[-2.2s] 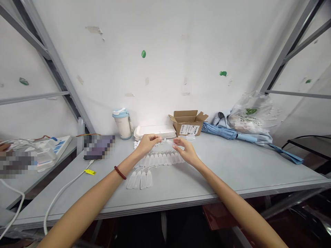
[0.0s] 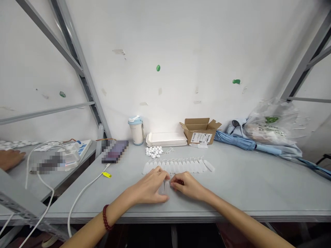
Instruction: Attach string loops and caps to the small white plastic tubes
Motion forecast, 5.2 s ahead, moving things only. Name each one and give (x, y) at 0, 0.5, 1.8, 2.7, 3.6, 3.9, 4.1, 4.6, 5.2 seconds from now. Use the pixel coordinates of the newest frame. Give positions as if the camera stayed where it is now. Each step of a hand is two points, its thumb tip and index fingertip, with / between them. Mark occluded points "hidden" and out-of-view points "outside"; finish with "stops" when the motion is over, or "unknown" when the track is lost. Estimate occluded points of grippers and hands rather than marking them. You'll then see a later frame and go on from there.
small white plastic tube: hidden hidden (201, 145) (201, 144) (185, 151) (181, 151) (182, 152) (180, 155) (179, 158)
right hand: (172, 183)/(172, 189) (168, 188)/(169, 188) (206, 148)/(202, 145) (201, 145)/(200, 139) (183, 150)/(184, 150) (180, 152)/(182, 152) (180, 153)/(183, 153) (180, 155)/(182, 151) (182, 153)/(183, 152)

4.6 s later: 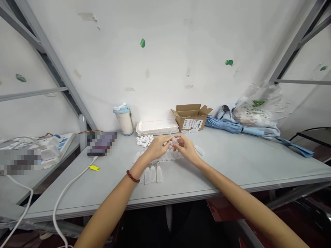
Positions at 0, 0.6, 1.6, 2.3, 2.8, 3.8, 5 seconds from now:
small white plastic tube: (172, 143) (172, 146) (164, 173) (162, 173) (163, 173) stops
left hand: (170, 142)/(178, 139) (178, 149)/(180, 140) (165, 183)/(166, 170) (164, 183)/(167, 169) (165, 184)/(166, 168) (159, 139)/(165, 140) (157, 133)/(162, 130)
right hand: (171, 143)/(174, 139) (173, 141)/(175, 140) (170, 178)/(168, 176) (170, 176)/(168, 175) (170, 177)/(169, 176) (195, 133)/(190, 129) (185, 131)/(185, 131)

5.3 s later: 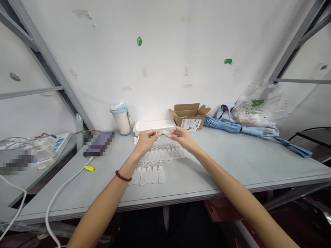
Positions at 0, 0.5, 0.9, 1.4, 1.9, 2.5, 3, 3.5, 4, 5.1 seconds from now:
small white plastic tube: (166, 133) (163, 139) (163, 141) (163, 144) (163, 142) (164, 143) (164, 142) (163, 142) (166, 144) (166, 145)
left hand: (163, 132)/(162, 135) (163, 137)/(161, 137) (162, 138)/(162, 140) (164, 142)/(161, 143) (163, 144)/(162, 143) (163, 141)/(163, 143) (163, 141)/(163, 143) (164, 142)/(163, 145) (165, 144)/(164, 142) (167, 150)/(170, 140)
right hand: (169, 135)/(172, 135) (165, 144)/(170, 143) (165, 146)/(169, 145) (165, 148)/(167, 147) (164, 146)/(165, 141) (165, 143)/(164, 140) (166, 143)/(162, 140) (163, 146)/(161, 142) (165, 143)/(163, 141) (167, 141)/(164, 145)

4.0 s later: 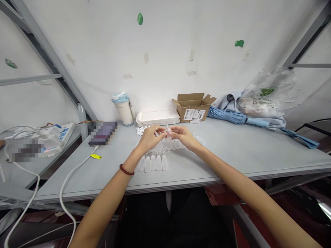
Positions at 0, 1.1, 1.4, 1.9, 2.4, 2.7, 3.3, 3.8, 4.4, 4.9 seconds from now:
small white plastic tube: (169, 134) (169, 135) (169, 137) (171, 138) (173, 139) (171, 143) (172, 164) (171, 161) stops
left hand: (168, 133)/(167, 132) (171, 140)/(174, 130) (171, 144)/(173, 127) (173, 144)/(172, 128) (176, 146)/(172, 129) (172, 149)/(173, 134) (174, 174)/(174, 160) (172, 171)/(173, 158) stops
right hand: (168, 133)/(167, 131) (171, 130)/(168, 135) (172, 132)/(169, 136) (172, 130)/(167, 136) (173, 132)/(166, 136) (171, 136)/(167, 141) (177, 163)/(177, 166) (178, 162)/(176, 162) (176, 160)/(173, 159) (175, 159)/(173, 159)

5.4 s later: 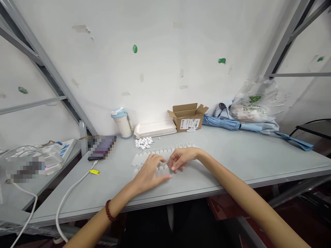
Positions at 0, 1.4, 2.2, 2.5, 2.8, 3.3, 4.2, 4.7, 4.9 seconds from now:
small white plastic tube: (191, 130) (190, 134) (168, 137) stops
left hand: (168, 173)/(165, 162) (157, 125)/(156, 125) (163, 134)/(163, 133) (165, 135)/(164, 134) (165, 135)/(164, 134) (165, 135)/(165, 135) (146, 143)/(146, 143) (151, 146)/(152, 145) (160, 140)/(161, 140)
right hand: (172, 170)/(171, 170) (192, 134)/(190, 132) (169, 138)/(167, 135) (171, 137)/(168, 133) (170, 137)/(168, 134) (170, 138)/(167, 133) (170, 138)/(168, 135) stops

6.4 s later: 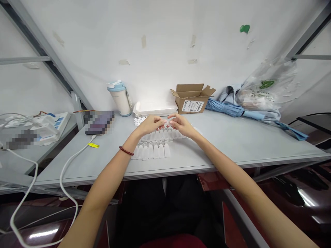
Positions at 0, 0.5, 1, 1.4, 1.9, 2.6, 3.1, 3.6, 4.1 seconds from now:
right hand: (170, 122)/(168, 119) (169, 122)/(168, 119) (172, 118)/(173, 122) (172, 117)/(173, 123) (173, 116)/(175, 123) (173, 119)/(172, 121) (174, 117)/(172, 119) (173, 117)/(178, 123) (174, 116)/(177, 120)

